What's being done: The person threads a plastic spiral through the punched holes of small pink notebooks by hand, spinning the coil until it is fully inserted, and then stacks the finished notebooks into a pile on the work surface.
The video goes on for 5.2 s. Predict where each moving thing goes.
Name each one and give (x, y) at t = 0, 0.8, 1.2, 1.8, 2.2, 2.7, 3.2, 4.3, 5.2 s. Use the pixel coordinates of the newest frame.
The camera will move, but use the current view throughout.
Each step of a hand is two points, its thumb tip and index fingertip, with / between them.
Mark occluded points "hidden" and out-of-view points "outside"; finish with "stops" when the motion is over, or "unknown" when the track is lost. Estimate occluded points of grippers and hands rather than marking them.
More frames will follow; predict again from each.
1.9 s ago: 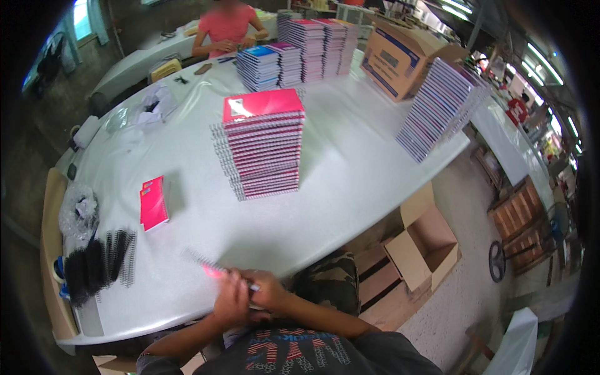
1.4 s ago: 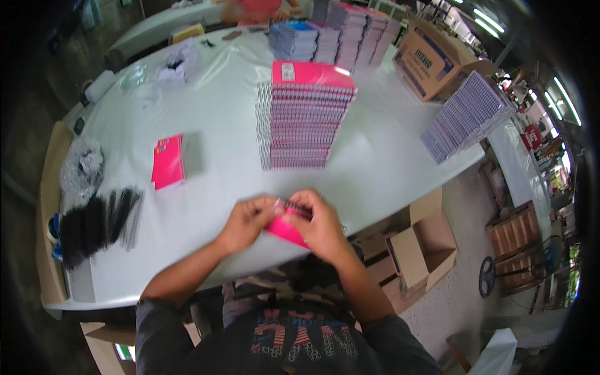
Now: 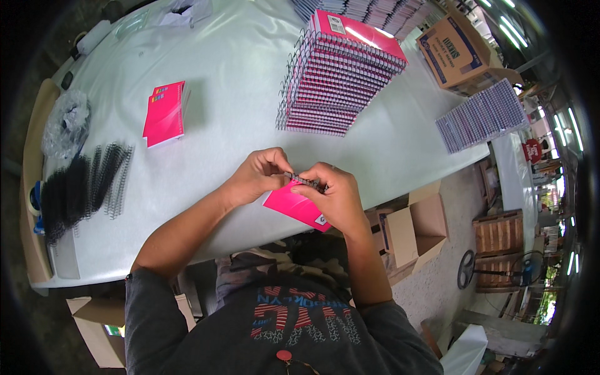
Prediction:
pink spiral notebook: (298, 202) (414, 97) (364, 21) (360, 31) stops
pink notebook: (164, 118) (164, 118) (164, 118) (164, 118) (164, 118) (198, 143) (268, 192) (274, 188) (275, 189)
black plastic spiral coil: hidden hidden hidden hidden hidden hidden hidden (150, 200) (216, 180)
left hand: (287, 180)/(287, 174) (369, 60)/outside outside (323, 19)/(309, 23) (211, 76)/(205, 60) (199, 177)/(199, 153) (234, 195)/(223, 169) (148, 152)/(161, 153) (211, 181)/(214, 188)
right hand: (297, 189)/(305, 180) (436, 91)/(454, 65) (422, 39)/(430, 30) (396, 55)/(398, 46) (384, 111)/(400, 100) (268, 181)/(266, 160) (267, 200)/(257, 182) stops

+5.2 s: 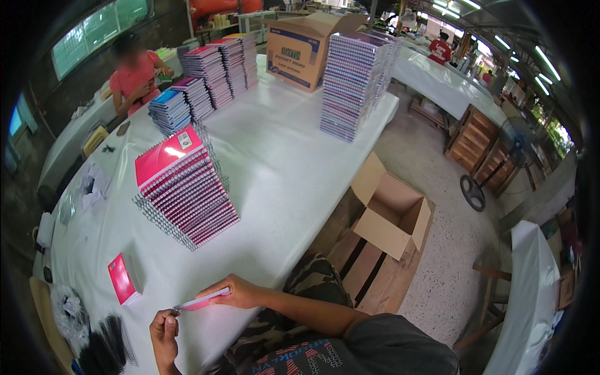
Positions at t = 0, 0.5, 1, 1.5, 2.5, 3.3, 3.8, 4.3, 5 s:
pink notebook: (203, 300) (206, 296) (204, 298) (204, 299) (200, 304) (204, 310) (214, 315) (208, 318) (206, 320)
black plastic spiral coil: (173, 312) (174, 308) (173, 305) (172, 310) (163, 308) (160, 307) (177, 313) (163, 310) (169, 314)
left hand: (169, 315)/(177, 317) (168, 309)/(178, 316) (168, 306)/(177, 315) (179, 312)/(174, 299) (180, 313)/(173, 305) (212, 328)/(179, 306) (191, 314)/(147, 312) (200, 329)/(160, 317) (190, 317)/(153, 313)
right hand: (212, 303)/(199, 296) (217, 298)/(204, 290) (218, 293)/(207, 287) (218, 296)/(207, 291) (210, 306)/(194, 300) (214, 313)/(197, 304) (219, 322)/(197, 316) stops

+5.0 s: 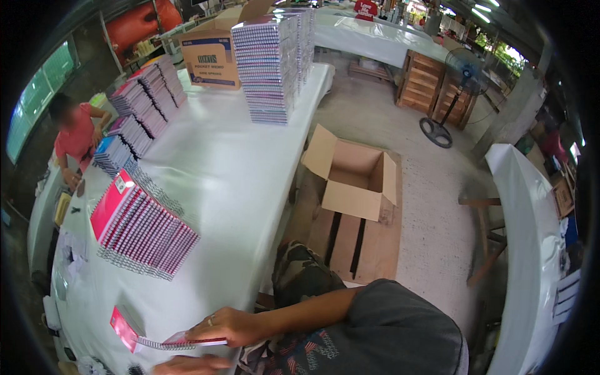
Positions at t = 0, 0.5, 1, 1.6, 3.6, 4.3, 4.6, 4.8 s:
pink notebook: (196, 340) (197, 332) (186, 322) (224, 299) (213, 309) (109, 210) (111, 198) (109, 201)
black plastic spiral coil: (167, 346) (168, 332) (165, 303) (219, 280) (209, 293) (127, 233) (115, 210) (114, 212)
left hand: (186, 342)/(153, 349) (209, 337)/(175, 335) (213, 334)/(182, 306) (201, 297)/(204, 292) (202, 306)/(195, 305) (100, 250)/(86, 241) (94, 220)/(91, 224) (97, 223)/(98, 229)
right hand: (209, 340)/(188, 337) (207, 334)/(185, 329) (200, 339)/(171, 305) (204, 293)/(203, 285) (205, 303)/(198, 298) (130, 188)/(139, 167) (128, 179)/(136, 164) (127, 179)/(130, 166)

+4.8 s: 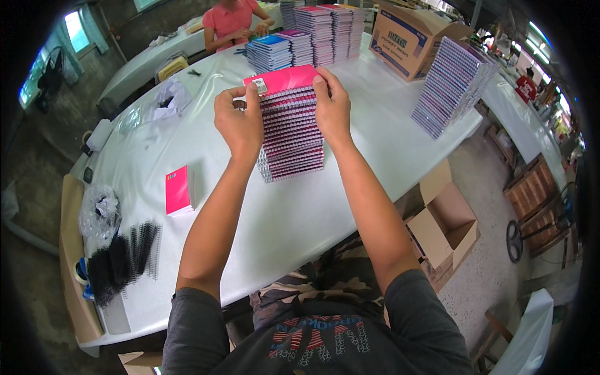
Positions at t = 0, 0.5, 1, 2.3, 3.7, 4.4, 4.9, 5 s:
pink notebook: (178, 189) (178, 189) (177, 188) (266, 234) stops
black plastic spiral coil: hidden hidden hidden (153, 244) (224, 229) (210, 226) (223, 231) (223, 225)
left hand: (255, 87)/(247, 94) (261, 84)/(245, 89) (177, 207)/(176, 186) (156, 245)/(149, 244) (230, 230)/(225, 227) (239, 238)/(238, 224) stops
right hand: (316, 78)/(318, 71) (321, 78)/(324, 69) (350, 170)/(352, 155) (277, 237)/(266, 225) (280, 236)/(271, 225) (279, 238)/(267, 228) stops

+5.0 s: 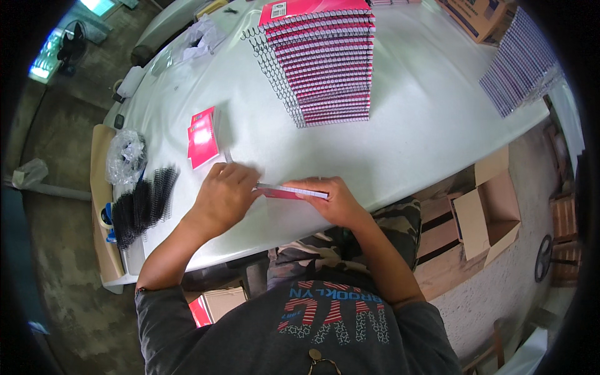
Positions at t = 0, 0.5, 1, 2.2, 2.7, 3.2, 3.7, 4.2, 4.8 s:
pink notebook: (292, 192) (294, 193) (295, 194) (291, 235) (301, 224) (304, 232) (337, 186) (334, 188) (332, 188)
black plastic spiral coil: (238, 176) (236, 184) (241, 180) (228, 210) (255, 205) (259, 208) (344, 161) (344, 168) (339, 166)
left hand: (260, 191)/(256, 178) (257, 192)/(255, 183) (262, 198)/(258, 184) (292, 243)/(227, 197) (313, 273)/(284, 224) (325, 261)/(294, 204) (315, 182)/(326, 169) (309, 160)/(315, 158) (310, 163)/(315, 155)
right hand: (302, 196)/(288, 183) (302, 196)/(287, 185) (301, 198)/(287, 186) (295, 235)/(278, 223) (294, 232)/(287, 208) (296, 229)/(285, 210) (323, 199)/(325, 148) (329, 169)/(333, 160) (322, 164)/(327, 157)

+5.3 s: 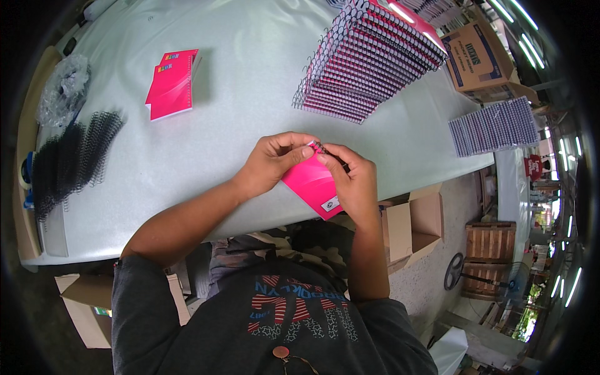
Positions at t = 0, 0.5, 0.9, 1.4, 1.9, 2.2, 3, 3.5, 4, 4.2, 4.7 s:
pink notebook: (315, 181) (308, 193) (327, 179) (409, 122) outside (398, 13) (405, 16) stops
pink notebook: (170, 90) (170, 90) (170, 90) (170, 90) (170, 90) (170, 90) (176, 85) (277, 154) (282, 165) (280, 164) (291, 165)
black plastic spiral coil: (337, 161) (335, 180) (355, 171) (407, 162) outside (397, 0) hidden hidden hidden hidden hidden
left hand: (307, 151)/(317, 146) (297, 174)/(295, 167) (306, 180)/(320, 153) (343, 133)/(340, 98) outside (368, 0)/outside (170, 111)/(178, 78) (247, 176)/(233, 132) (167, 144)/(162, 122) (105, 148)/(94, 141) (100, 133)/(102, 126)
right hand: (322, 156)/(323, 148) (311, 177)/(312, 165) (336, 165)/(339, 153) (436, 146)/(439, 136) (478, 62)/(483, 52) (434, 38)/(429, 31) (384, 140)/(385, 131) (284, 163)/(281, 143) (277, 172)/(267, 153) (275, 171)/(265, 151) (279, 171)/(272, 151)

